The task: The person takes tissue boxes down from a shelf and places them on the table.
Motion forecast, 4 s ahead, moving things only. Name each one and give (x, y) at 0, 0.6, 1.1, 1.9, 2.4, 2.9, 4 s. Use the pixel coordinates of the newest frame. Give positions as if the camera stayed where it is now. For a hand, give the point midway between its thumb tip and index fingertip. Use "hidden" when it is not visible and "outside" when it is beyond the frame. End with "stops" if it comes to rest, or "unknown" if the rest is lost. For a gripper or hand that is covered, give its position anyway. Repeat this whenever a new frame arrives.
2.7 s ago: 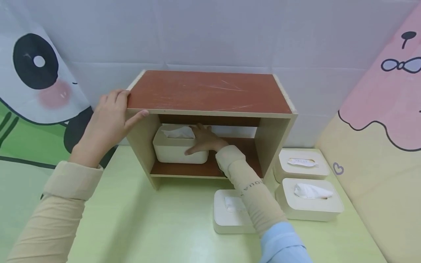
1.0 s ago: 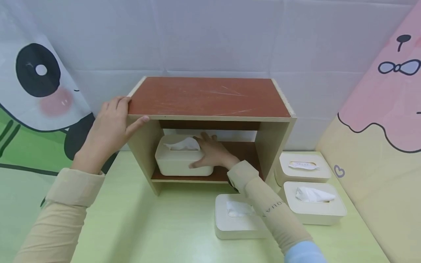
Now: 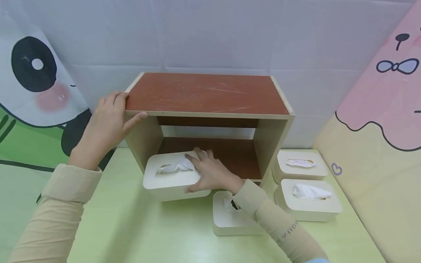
cream tissue box: (177, 176) (173, 192) (171, 201) (173, 205) stops
right hand: (180, 171) (175, 187) (172, 198) (172, 202) (174, 202) (175, 204) (191, 185)

